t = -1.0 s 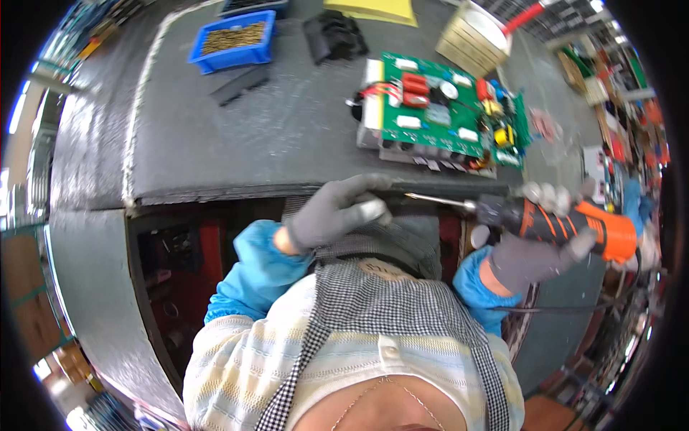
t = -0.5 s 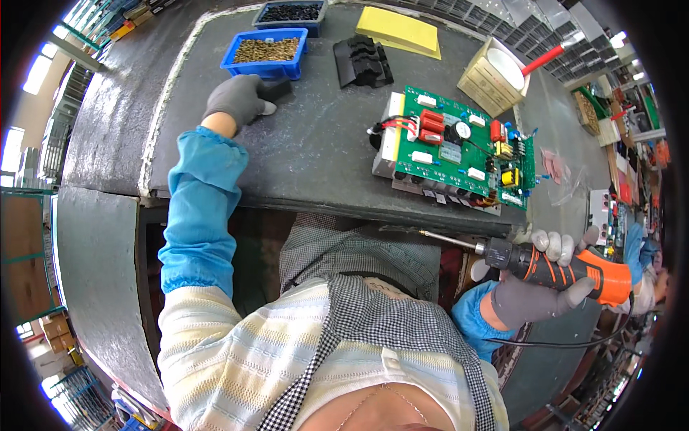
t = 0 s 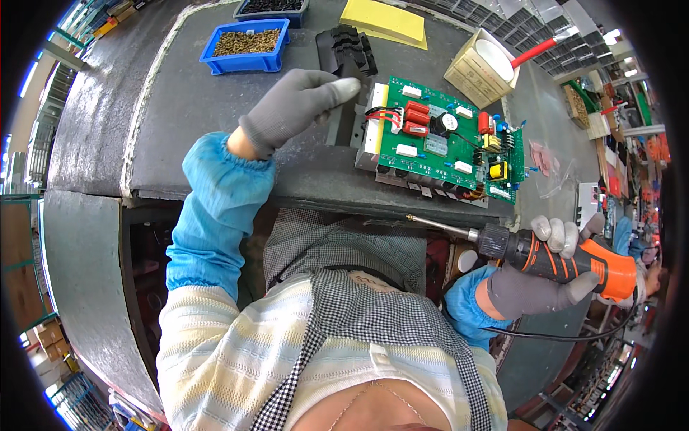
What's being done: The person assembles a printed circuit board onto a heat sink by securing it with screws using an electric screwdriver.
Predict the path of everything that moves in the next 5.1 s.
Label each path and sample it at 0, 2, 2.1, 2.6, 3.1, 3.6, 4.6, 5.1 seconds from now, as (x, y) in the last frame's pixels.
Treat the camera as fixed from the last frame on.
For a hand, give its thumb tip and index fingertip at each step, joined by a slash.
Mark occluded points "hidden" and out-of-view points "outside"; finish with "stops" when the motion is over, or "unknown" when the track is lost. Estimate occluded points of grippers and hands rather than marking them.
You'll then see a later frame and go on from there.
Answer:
orange and black electric screwdriver: (551, 258) outside outside (480, 16) (495, 30) (499, 37) outside outside
flat black insulating sheet: (344, 121) hidden hidden (362, 120) (362, 121) (360, 123) (365, 127) (364, 115)
left hand: (355, 86)/(344, 101) (345, 80)/(342, 98) (344, 81)/(341, 99) (365, 93)/(356, 103) (367, 92)/(356, 105) (365, 95)/(355, 107) (371, 103)/(361, 106) (349, 92)/(353, 94)
right hand: (592, 292)/(594, 217) outside outside outside outside outside outside outside

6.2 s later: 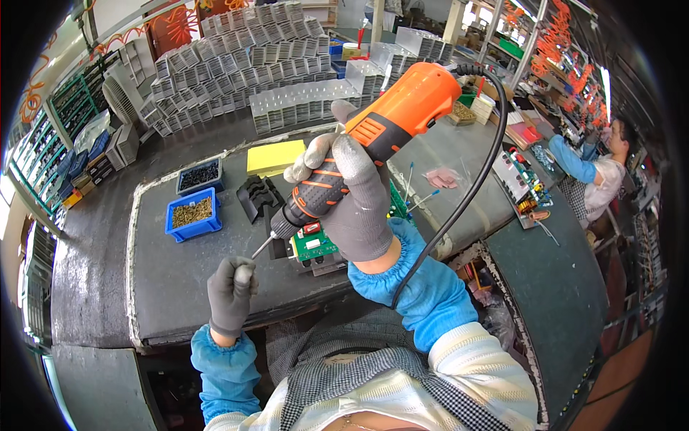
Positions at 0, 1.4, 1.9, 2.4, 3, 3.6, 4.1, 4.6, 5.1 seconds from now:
orange and black electric screwdriver: (357, 149) (419, 164) (416, 170) (374, 171) (316, 173) (256, 181) (301, 164) (529, 286) (532, 306)
left hand: (246, 267)/(250, 267) (287, 285)/(243, 222) (293, 276)/(260, 194) (299, 262)/(266, 193) (301, 264)/(272, 197) (302, 265)/(271, 198) (298, 264)/(263, 196) (279, 287)/(257, 247) (299, 288)/(279, 256)
right hand: (342, 143)/(333, 106) (401, 152)/(388, 127) (417, 158)/(394, 167) (408, 143)/(382, 120) (322, 154)/(307, 148) (238, 157)/(241, 130) (349, 119)/(298, 91) (533, 277)/(529, 263) (518, 266)/(513, 253)

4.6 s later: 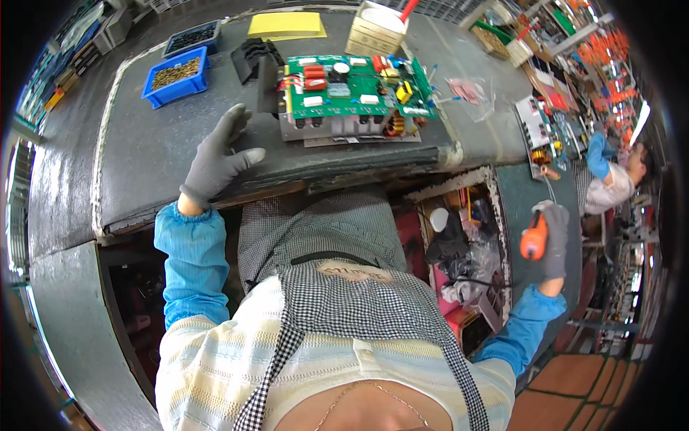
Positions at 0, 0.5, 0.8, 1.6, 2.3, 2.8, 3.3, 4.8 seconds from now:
orange and black electric screwdriver: (535, 235) (523, 259) stops
green circuit board on heat sink: (353, 95) (353, 95) (358, 93) (336, 117) (313, 113) (323, 110) (328, 115) (354, 114)
flat black insulating sheet: (267, 86) (267, 86) (274, 85) (314, 59) (336, 46) (345, 44) hidden hidden
left hand: (263, 155)/(245, 108) (287, 159)/(270, 120) (303, 165)/(282, 126) (276, 33)/(271, 56) (372, 95)/(380, 54) (376, 79)/(388, 42) (288, 44)/(298, 53) (180, 116)/(192, 118)
right hand: (539, 228)/(540, 211) (527, 210)/(527, 194) (418, 101)/(414, 105) (380, 209)/(355, 200) (258, 227)/(238, 197) (260, 218)/(244, 198) (353, 225)/(333, 195) (560, 173)/(557, 173)

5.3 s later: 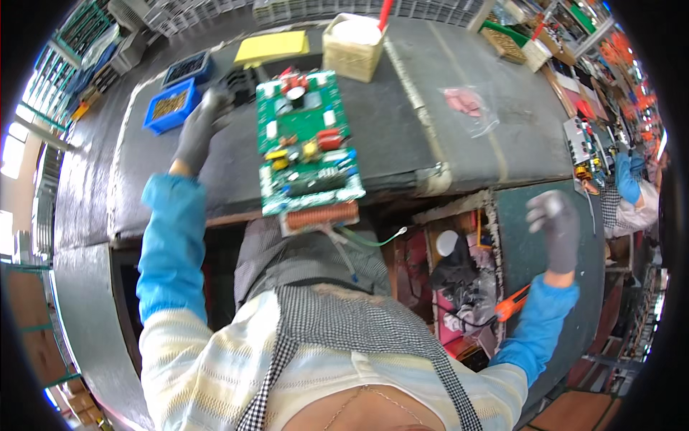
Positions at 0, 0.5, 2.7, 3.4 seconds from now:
left hand: (206, 94)/(224, 96) (257, 67)/(279, 79) (138, 231)/(152, 211) (239, 161)/(236, 118)
right hand: (548, 205)/(537, 204) (330, 233)/(317, 223) (558, 121)/(542, 89) (311, 152)/(228, 153)

